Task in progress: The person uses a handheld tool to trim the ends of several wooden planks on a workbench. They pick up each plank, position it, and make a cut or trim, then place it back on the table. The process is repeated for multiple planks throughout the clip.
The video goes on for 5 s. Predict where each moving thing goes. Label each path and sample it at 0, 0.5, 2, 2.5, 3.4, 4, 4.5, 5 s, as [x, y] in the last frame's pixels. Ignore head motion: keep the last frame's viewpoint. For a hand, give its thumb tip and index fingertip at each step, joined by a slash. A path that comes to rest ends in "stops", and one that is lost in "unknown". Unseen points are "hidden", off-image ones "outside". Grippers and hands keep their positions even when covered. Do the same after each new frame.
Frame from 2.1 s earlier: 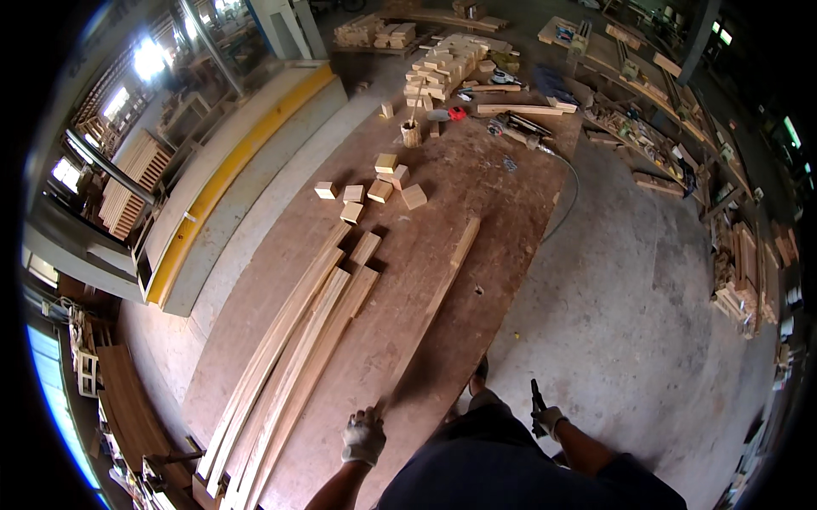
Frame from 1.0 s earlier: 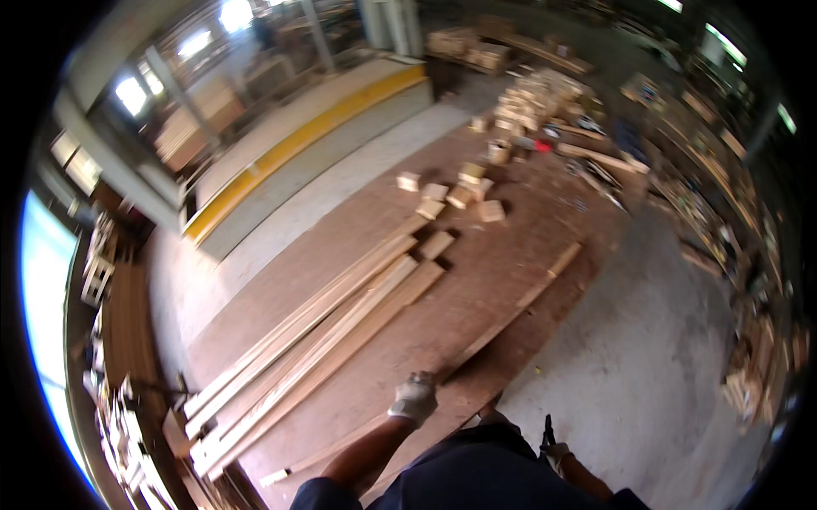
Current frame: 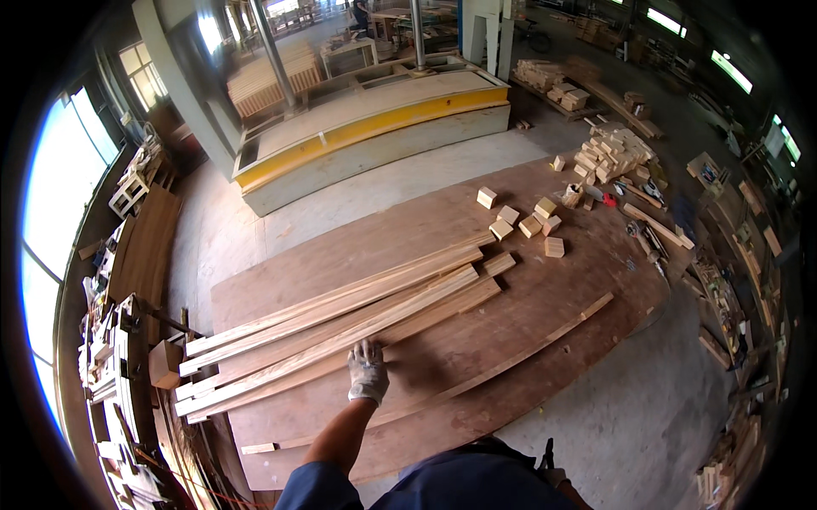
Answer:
black pliers-style cutter: [548, 456] [549, 456] [547, 455] [542, 459] [539, 458] [539, 461] [537, 465] [531, 472]
long wooden plank with end blocks: [437, 398] [437, 398] [437, 398] [437, 398] [437, 398] [437, 398] [445, 371] [555, 325]
long wooden plank with end blocks: [334, 343] [338, 343] [387, 375] [384, 369] [450, 425] [449, 416] stops
left hand: [382, 365]/[376, 341] [380, 347]/[364, 324] [436, 355]/[440, 345] [402, 374]/[393, 357] [457, 433]/[447, 422] [457, 406]/[451, 392] [434, 390]/[434, 371] [541, 360]/[552, 345]
right hand: [539, 461]/[542, 477] [536, 465]/[537, 473] [535, 468]/[536, 472] [533, 467]/[533, 473] [528, 468]/[528, 475] [529, 468]/[527, 475] [526, 470]/[525, 477] [520, 478]/[518, 484]

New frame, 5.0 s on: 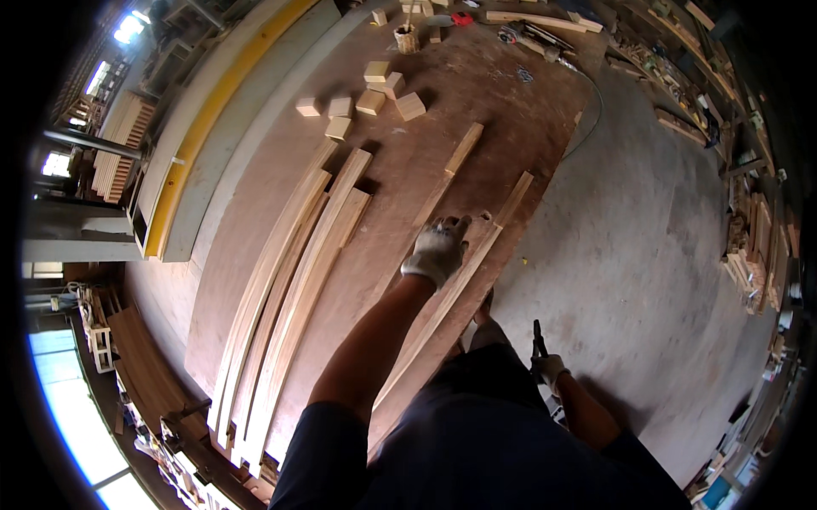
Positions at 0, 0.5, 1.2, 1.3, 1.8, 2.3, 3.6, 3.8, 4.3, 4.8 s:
black pliers-style cutter: [539, 346] [548, 357] [544, 348] [542, 350] [541, 347] [534, 349] [513, 286] [492, 287] [493, 285] [485, 285]
left hand: [463, 243]/[467, 220] [476, 223]/[482, 213] [464, 214]/[463, 210] [466, 219]/[465, 212] [472, 221]/[467, 216] [458, 206]/[461, 209] [433, 328]/[428, 306] [433, 328]/[433, 307] stops
right hand: [530, 357]/[532, 364] [538, 366]/[538, 374] [533, 358]/[534, 365] [532, 360]/[534, 366] [531, 357]/[532, 364] [523, 361]/[524, 370] [516, 309]/[504, 309] [497, 310]/[484, 310] [498, 304]/[483, 305] [478, 299]/[466, 302]

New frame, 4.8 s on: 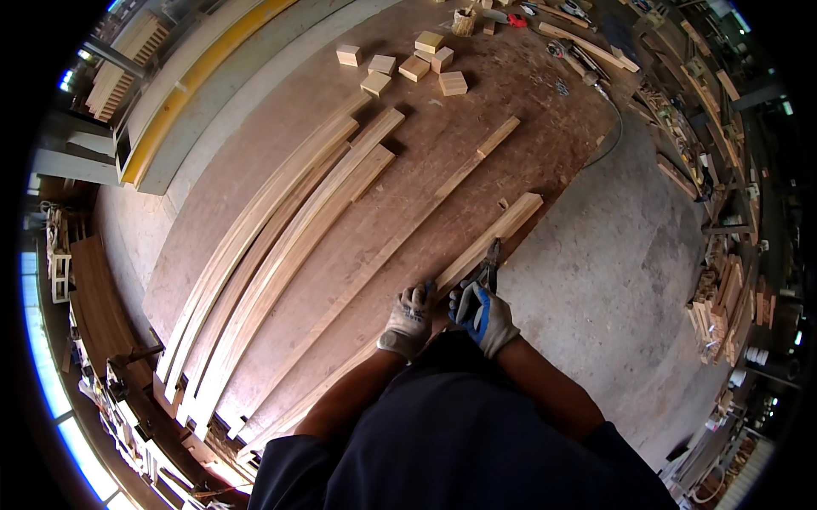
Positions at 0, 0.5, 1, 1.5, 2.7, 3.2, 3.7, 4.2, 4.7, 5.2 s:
black pliers-style cutter: [488, 270] [486, 269] [489, 271] [499, 282] [555, 173] [548, 185] [551, 178] [537, 232] [510, 251] [510, 257]
long wooden plank with end blocks: [407, 317] [406, 317] [404, 319] [391, 326] [388, 318] [385, 322] [375, 328] [378, 326] [371, 337] [370, 338]
left hand: [427, 309]/[432, 284] [425, 306]/[431, 282] [425, 310]/[430, 285] [411, 316]/[412, 293] [404, 310]/[405, 294] [406, 310]/[404, 295] [401, 321]/[389, 305] [408, 309]/[403, 300] [398, 325]/[390, 308] [399, 325]/[391, 308]
right hand: [478, 283]/[466, 284] [473, 280]/[462, 291] [477, 282]/[461, 291] [504, 295]/[497, 313] [548, 183]/[542, 192] [544, 198]/[532, 207] [548, 197]/[539, 207] [533, 251]/[532, 261] [515, 272]/[524, 270] [512, 274]/[519, 276]

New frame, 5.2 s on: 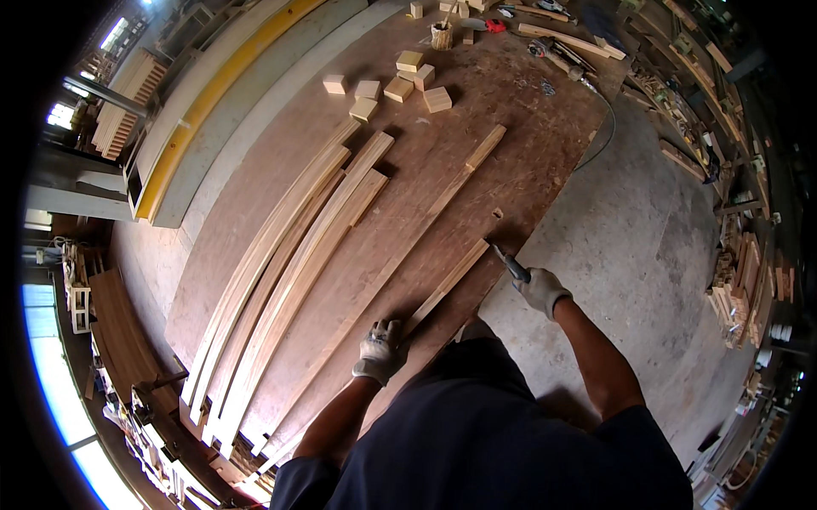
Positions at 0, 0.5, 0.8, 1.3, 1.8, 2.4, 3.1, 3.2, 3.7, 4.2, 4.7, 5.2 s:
black pliers-style cutter: [512, 265] [512, 260] [510, 260] [511, 260] [499, 283] [541, 224] [546, 208] [543, 213] [525, 251] [522, 324] [523, 320] [528, 313]
long wooden plank with end blocks: [379, 354] [379, 354] [379, 355] [380, 354] [381, 355] [375, 362] [391, 338] [393, 330] [311, 194] [150, 297] [348, 334] [404, 343]
left hand: [408, 341]/[399, 325] [408, 341]/[398, 324] [409, 340]/[400, 324] [408, 341]/[400, 324] [408, 342]/[401, 326] [389, 360]/[379, 346] [346, 402]/[336, 398] [351, 396]/[342, 392] [300, 339]/[299, 343] [47, 290]/[47, 234] [276, 363]/[286, 345] [344, 399]/[358, 403]
right hand: [516, 282]/[523, 284] [521, 276]/[528, 265] [514, 281]/[521, 283] [519, 280]/[528, 278] [497, 285]/[486, 296] [534, 243]/[530, 248] [546, 227]/[554, 227] [547, 232]/[554, 230] [518, 268]/[518, 272] [519, 337]/[522, 342] [520, 338]/[522, 342] [527, 325]/[524, 333]

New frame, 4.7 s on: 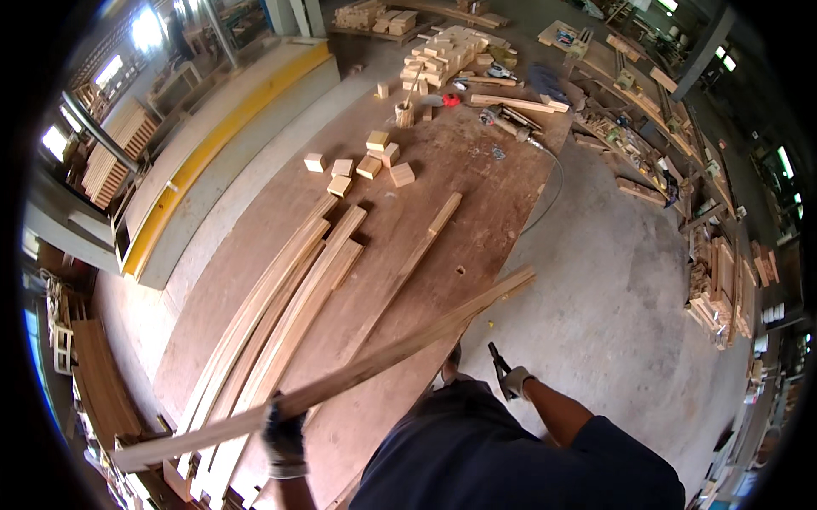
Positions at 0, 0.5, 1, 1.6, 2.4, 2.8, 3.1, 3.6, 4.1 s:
black pliers-style cutter: [500, 366] [503, 358] [485, 329] [455, 343] [448, 336] [444, 335] [443, 335] [440, 335] [445, 347]
long wooden plank with end blocks: [334, 384] [388, 398] [381, 390] [372, 392] [381, 394] [382, 394] [383, 394] [383, 393] [377, 403]
left hand: [269, 409]/[278, 394] [335, 454]/[349, 457] [401, 384]/[382, 366] [393, 383]/[386, 364] [410, 362]/[408, 347] [413, 365]/[408, 345] [413, 364]/[408, 344] [414, 363]/[407, 342] [407, 373]/[404, 360]
right hand: [499, 383]/[503, 386] [503, 368]/[502, 377] [486, 356]/[478, 358] [462, 359]/[453, 367] [453, 349]/[440, 357] [445, 349]/[432, 352] [437, 347]/[432, 357] [436, 347]/[426, 358] [442, 359]/[435, 372]

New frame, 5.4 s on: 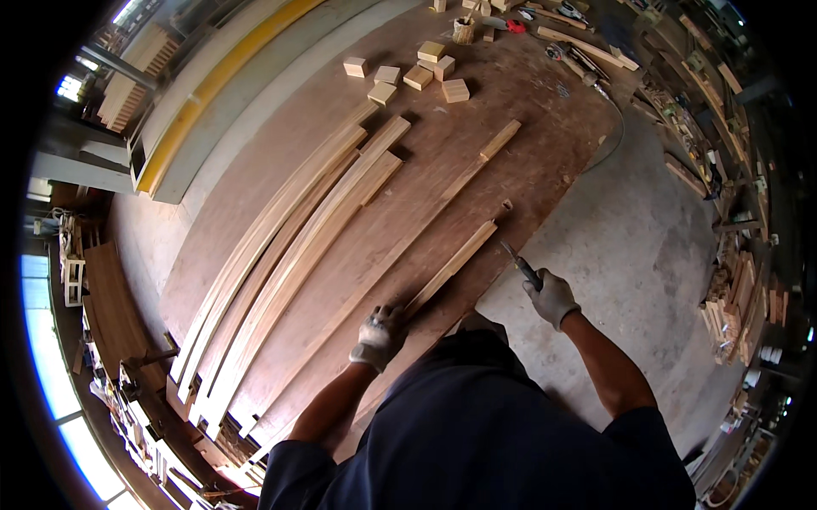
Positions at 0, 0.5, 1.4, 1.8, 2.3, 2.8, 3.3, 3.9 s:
black pliers-style cutter: [525, 268] [504, 262] [494, 282] [506, 264] [508, 263] [494, 280] [514, 251] [507, 244]
long wooden plank with end blocks: [378, 342] [368, 354] [368, 355] [369, 352] [368, 354] [368, 356] [367, 330] [358, 338]
left hand: [406, 327]/[401, 309] [392, 341]/[389, 323] [390, 343]/[389, 324] [391, 341]/[390, 322] [392, 343]/[390, 322] [389, 346]/[390, 325] [408, 301]/[402, 282] [359, 352]/[346, 333]
right hand: [525, 285]/[534, 282] [511, 282]/[520, 283] [491, 293]/[482, 305] [509, 287]/[518, 289] [513, 281]/[519, 291] [495, 288]/[480, 298] [515, 271]/[523, 278] [507, 255]/[518, 263]

